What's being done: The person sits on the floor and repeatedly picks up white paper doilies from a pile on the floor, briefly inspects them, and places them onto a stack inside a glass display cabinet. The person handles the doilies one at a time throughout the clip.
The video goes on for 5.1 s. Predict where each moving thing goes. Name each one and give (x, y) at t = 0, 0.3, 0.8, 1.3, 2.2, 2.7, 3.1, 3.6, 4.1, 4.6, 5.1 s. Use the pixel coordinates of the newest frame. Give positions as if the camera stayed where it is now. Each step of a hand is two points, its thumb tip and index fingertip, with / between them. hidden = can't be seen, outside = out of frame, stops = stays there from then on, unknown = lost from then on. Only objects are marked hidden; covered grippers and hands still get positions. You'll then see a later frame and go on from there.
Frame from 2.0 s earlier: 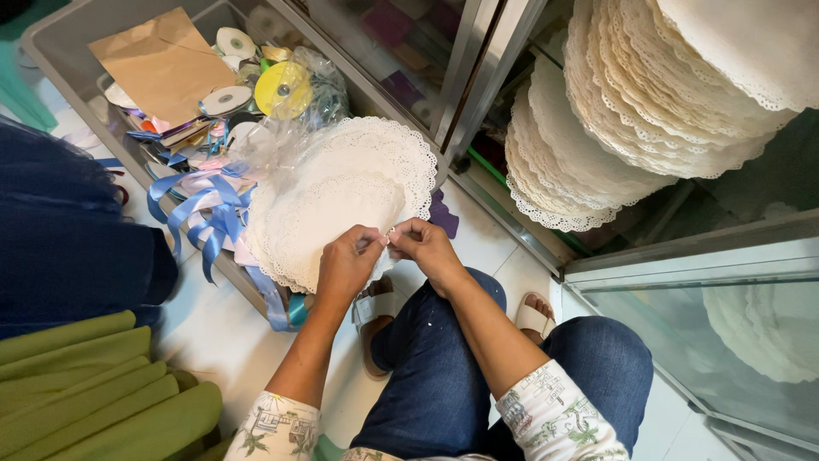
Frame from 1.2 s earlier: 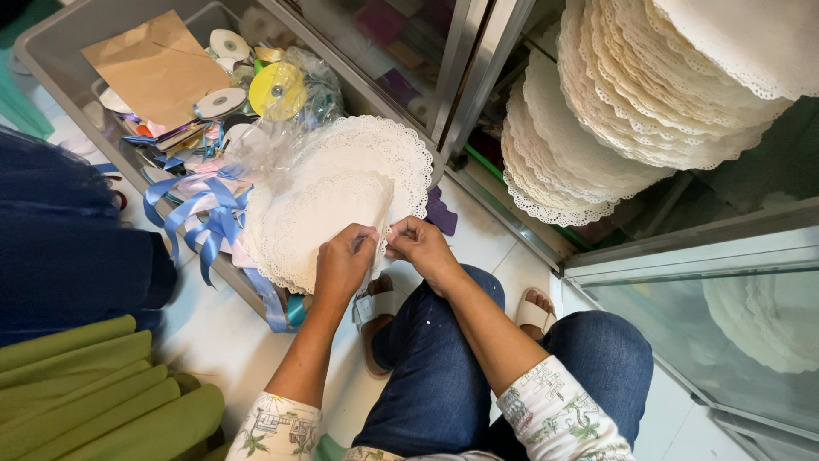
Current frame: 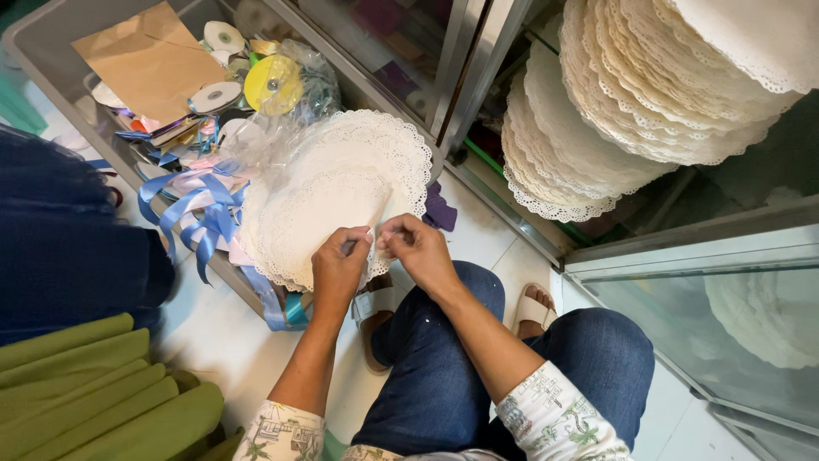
left hand: (368, 238)/(368, 239) (371, 241)/(374, 241) (384, 257)/(378, 239) (374, 251)/(371, 245) (378, 250)/(381, 236) (379, 253)/(382, 237) (379, 254)/(382, 237) (378, 249)/(379, 239) (377, 249)/(379, 239) (379, 251)/(383, 238) (377, 244)/(378, 238)

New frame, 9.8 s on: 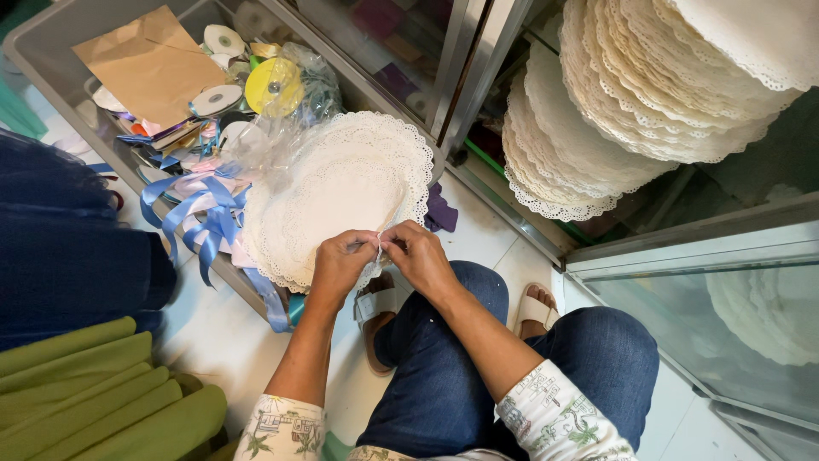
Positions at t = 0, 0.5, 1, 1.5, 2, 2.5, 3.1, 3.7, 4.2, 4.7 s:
right hand: (382, 246)/(381, 242) (383, 241)/(382, 231) (391, 234)/(392, 225) (391, 233)/(388, 227) (393, 230)/(388, 228) (391, 231)/(386, 231) stops

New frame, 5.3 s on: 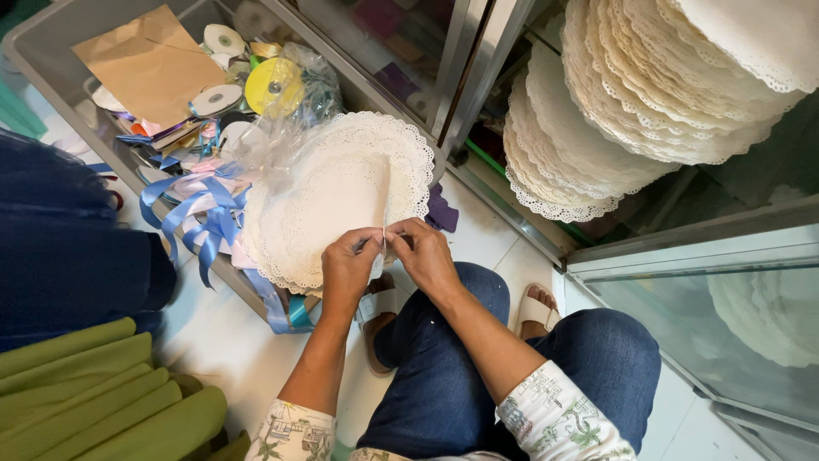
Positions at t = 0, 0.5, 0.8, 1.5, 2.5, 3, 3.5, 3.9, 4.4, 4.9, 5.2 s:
white lace-edged paper doily: (351, 206) (352, 206) (353, 206) (352, 206) (352, 207) (348, 206) (340, 215) (376, 214) (374, 223) (388, 220) (388, 205)
left hand: (379, 238)/(383, 232) (381, 237)/(384, 234) (384, 239)/(386, 235) (382, 240)/(384, 237) (383, 241)/(386, 237) (370, 236)/(372, 236) (297, 204)/(296, 200) (367, 229)/(368, 225) (403, 274)/(403, 274) (406, 282)/(406, 280) (378, 227)/(391, 206)
right hand: (389, 235)/(388, 235) (391, 234)/(386, 234) (390, 236)/(386, 234) (390, 236)/(387, 236) (390, 237)/(386, 236) (395, 234)/(393, 233) (406, 231)/(403, 233) (389, 229)/(388, 224) (448, 196)/(421, 208) (439, 207)/(434, 210) (425, 259)/(412, 244)

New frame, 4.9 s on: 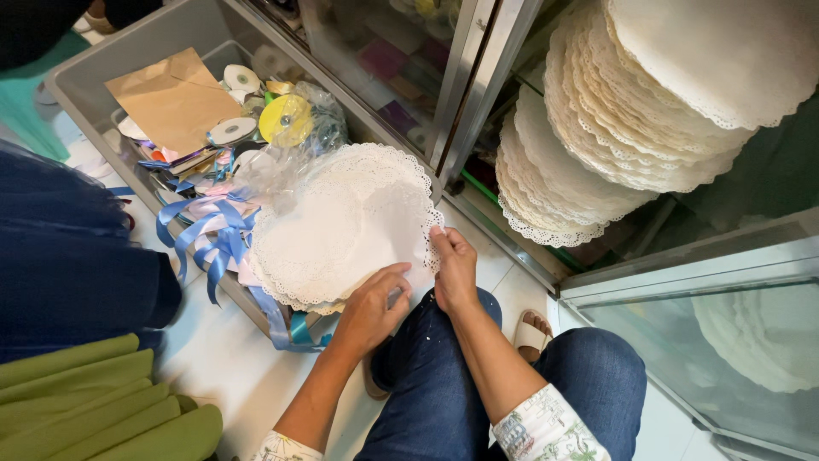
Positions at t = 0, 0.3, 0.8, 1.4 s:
white lace-edged paper doily: (389, 239) (390, 223) (467, 223) (642, 142)
left hand: (406, 296)/(406, 294) (381, 242)/(393, 225) (453, 222)/(443, 172) (611, 121)/(609, 51)
right hand: (438, 229)/(432, 232) (423, 272)/(412, 258) (496, 293)/(507, 236) (696, 202)/(783, 157)

